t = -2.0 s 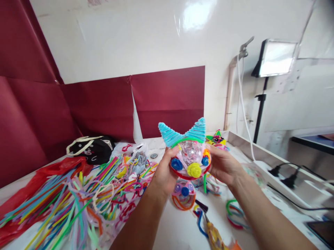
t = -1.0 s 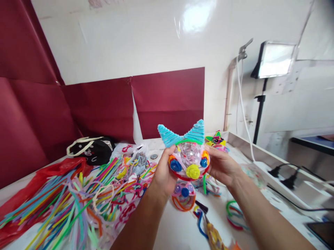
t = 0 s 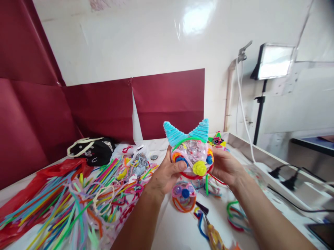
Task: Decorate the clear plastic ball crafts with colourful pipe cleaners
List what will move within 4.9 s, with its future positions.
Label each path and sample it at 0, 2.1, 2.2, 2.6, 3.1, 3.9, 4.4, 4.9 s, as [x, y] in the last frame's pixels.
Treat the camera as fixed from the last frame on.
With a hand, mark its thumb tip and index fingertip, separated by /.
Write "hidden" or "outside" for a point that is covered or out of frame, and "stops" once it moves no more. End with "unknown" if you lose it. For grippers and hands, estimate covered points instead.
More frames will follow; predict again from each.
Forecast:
left hand: [187, 164]/[181, 138] [149, 166]/[167, 155] [148, 165]/[166, 156] [146, 169]/[167, 159] unknown
right hand: [206, 149]/[202, 147] [197, 158]/[196, 153] [197, 159]/[195, 153] [194, 160]/[194, 154] [196, 163]/[196, 156] [195, 154]/[197, 158] [198, 151]/[200, 153] [199, 152]/[201, 153]

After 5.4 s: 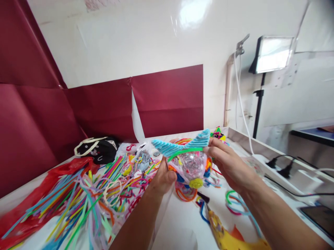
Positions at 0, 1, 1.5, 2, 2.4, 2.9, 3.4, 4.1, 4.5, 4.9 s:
left hand: [175, 175]/[179, 144] [181, 164]/[184, 153] [185, 166]/[190, 161] [195, 165]/[197, 163] [196, 167]/[197, 161] [192, 164]/[194, 155] [182, 160]/[181, 148] [187, 164]/[178, 148] [191, 166]/[178, 150] [193, 167]/[179, 152]
right hand: [203, 152]/[201, 147] [204, 163]/[204, 159] [207, 164]/[210, 165] [205, 165]/[204, 164] [204, 166]/[204, 163] [202, 161]/[203, 160] [205, 160]/[207, 151] [204, 160]/[205, 165] [206, 163]/[207, 168] [204, 163]/[210, 171]

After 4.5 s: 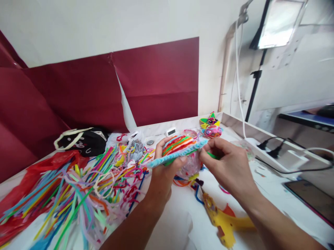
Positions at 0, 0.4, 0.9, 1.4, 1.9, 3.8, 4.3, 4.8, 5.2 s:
left hand: [186, 156]/[172, 138] [189, 156]/[172, 141] [184, 156]/[169, 141] [186, 156]/[170, 142] [181, 153]/[167, 139] [168, 149]/[172, 139] [171, 153]/[173, 141] [163, 145]/[164, 138] [164, 143]/[167, 138]
right hand: [202, 151]/[204, 156] [201, 151]/[207, 159] [201, 153]/[199, 153] [197, 154]/[197, 163] [195, 157]/[189, 158] unknown

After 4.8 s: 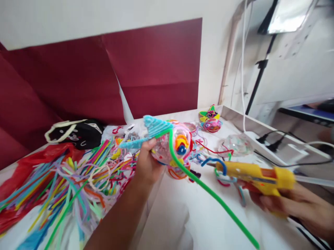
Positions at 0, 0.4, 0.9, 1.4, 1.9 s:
left hand: [159, 138]/[160, 131] [160, 136]/[164, 131] [164, 139]/[167, 136] [163, 139]/[166, 134] [169, 141]/[170, 134]
right hand: [259, 203]/[247, 197] [235, 208]/[238, 215] [208, 187]/[208, 189] [223, 153]/[218, 152] [239, 208]/[241, 205]

